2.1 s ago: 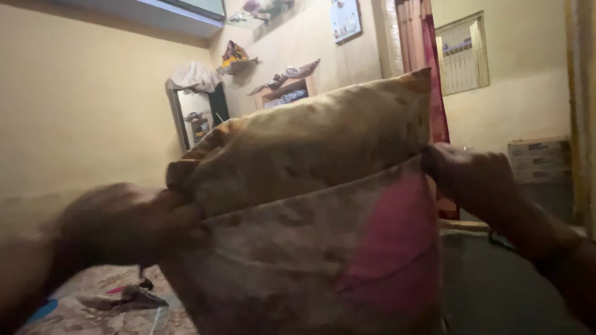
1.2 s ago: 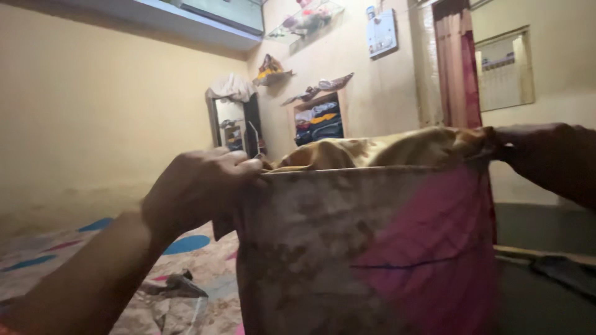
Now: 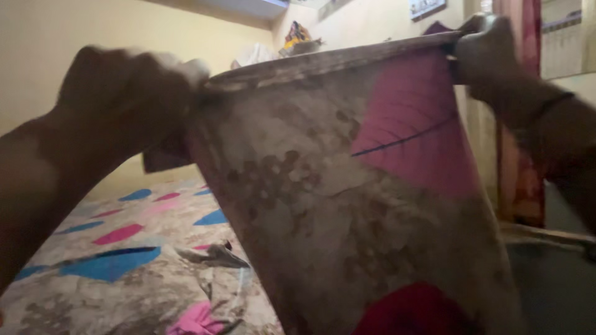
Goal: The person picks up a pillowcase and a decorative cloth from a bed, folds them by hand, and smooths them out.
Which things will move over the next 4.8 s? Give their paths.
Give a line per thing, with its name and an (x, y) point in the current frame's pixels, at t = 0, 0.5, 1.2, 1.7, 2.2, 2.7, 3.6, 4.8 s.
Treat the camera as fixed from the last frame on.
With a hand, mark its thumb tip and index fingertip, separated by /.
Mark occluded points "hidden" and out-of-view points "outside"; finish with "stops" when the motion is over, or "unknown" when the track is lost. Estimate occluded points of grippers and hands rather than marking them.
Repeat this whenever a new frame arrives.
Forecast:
pillow in leaf-print pillowcase: (359, 219) (256, 217) (253, 300) (295, 309) (319, 304) (256, 233) (164, 281) (187, 285)
left hand: (194, 106)/(171, 95) (97, 208)/(69, 204) (120, 303)/(100, 297) (103, 319)/(94, 304) (247, 274)/(212, 275) (138, 229)/(80, 225) (86, 303)/(59, 274) (142, 306)/(131, 271)
right hand: (456, 38)/(458, 38) (276, 78)/(273, 72) (190, 259)/(198, 259) (279, 258)/(278, 244) (340, 216)/(355, 219) (259, 115)/(279, 117) (213, 236)/(218, 221) outside/(236, 283)

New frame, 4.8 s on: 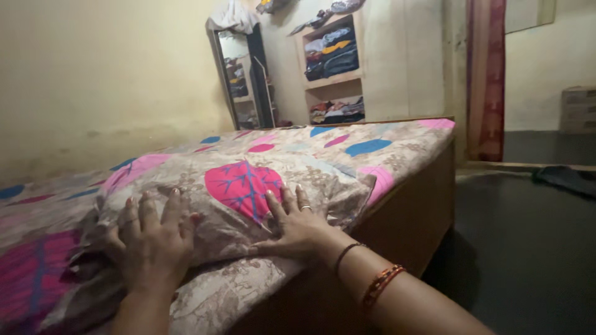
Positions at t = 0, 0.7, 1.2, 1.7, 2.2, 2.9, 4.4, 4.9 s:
pillow in leaf-print pillowcase: (228, 200) (215, 188) (234, 174) (249, 168) (261, 174) (244, 188) (215, 198) (204, 198)
left hand: (193, 217)/(176, 192) (220, 229)/(224, 180) (261, 176)/(268, 151) (243, 216)/(256, 163) (252, 224)/(258, 175) (232, 216)/(243, 191) (123, 300)/(91, 254) (83, 272)/(85, 251)
right hand: (256, 254)/(267, 201) (287, 202)/(260, 177) (315, 185)/(290, 171) (320, 189)/(313, 175) (330, 197)/(319, 189) (302, 207)/(283, 175) (241, 191)/(219, 167) (206, 224)/(199, 165)

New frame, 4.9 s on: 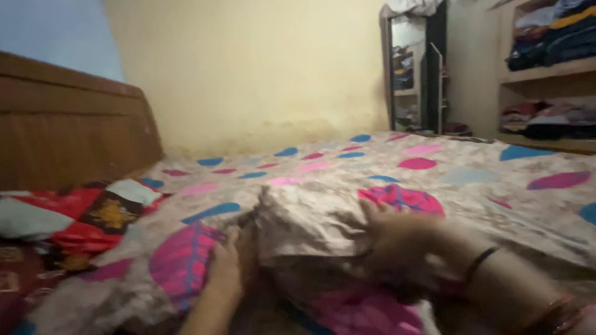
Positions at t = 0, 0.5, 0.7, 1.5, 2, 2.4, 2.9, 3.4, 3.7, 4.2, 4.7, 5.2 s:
pillow in leaf-print pillowcase: (359, 228) (357, 226) (355, 234) (306, 66) outside outside outside outside outside outside (103, 7) (113, 61)
left hand: (247, 260)/(251, 241) (245, 230)/(240, 218) (271, 230)/(259, 230) (333, 59)/(311, 64) outside unknown
right hand: (356, 271)/(361, 195) (347, 207)/(355, 194) (356, 211)/(362, 212) (367, 37)/(358, 36) outside outside outside outside outside outside outside (164, 25)/(185, 32)

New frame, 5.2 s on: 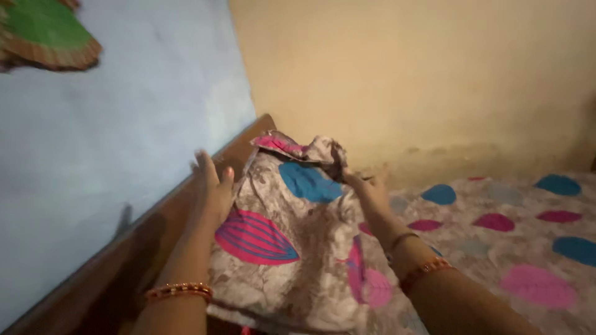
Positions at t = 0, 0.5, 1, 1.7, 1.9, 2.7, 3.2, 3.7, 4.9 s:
pillow in leaf-print pillowcase: (293, 237) (273, 262) stops
left hand: (231, 170)/(202, 150) (258, 188)/(241, 147) (323, 228)/(297, 184) outside outside outside outside outside outside
right hand: (347, 179)/(367, 170) (281, 196)/(297, 174) (319, 209)/(336, 183) outside outside outside outside outside outside

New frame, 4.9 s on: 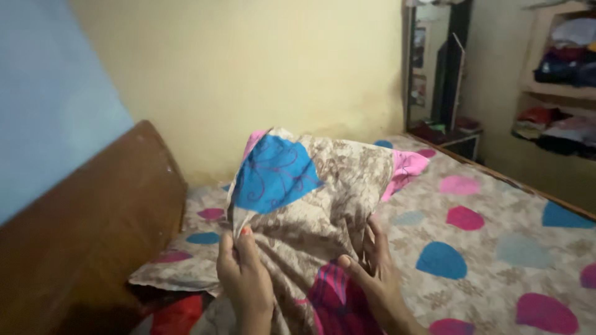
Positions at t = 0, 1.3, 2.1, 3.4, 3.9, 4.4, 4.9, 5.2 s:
loose leaf-print cloth cover: (307, 228) (207, 180) (177, 142) (169, 211) (169, 211) (169, 211) (169, 211) hidden
left hand: (245, 232)/(251, 247) (97, 187)/(113, 213) (132, 90)/(106, 85) (147, 52)/outside outside unknown
right hand: (345, 259)/(367, 215) (250, 207)/(274, 162) (215, 100)/(216, 93) (163, 54)/outside outside unknown

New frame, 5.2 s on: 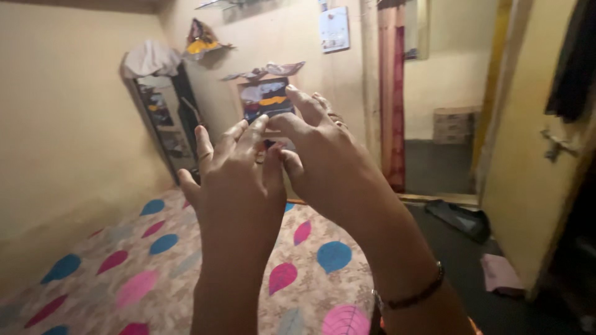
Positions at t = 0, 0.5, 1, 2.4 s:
left hand: (275, 149)/(261, 122) (350, 177)/(338, 139) (498, 184)/(484, 145) (556, 237)/(551, 211)
right hand: (280, 152)/(265, 121) (353, 171)/(340, 139) (500, 175)/(495, 148) (564, 232)/(561, 212)

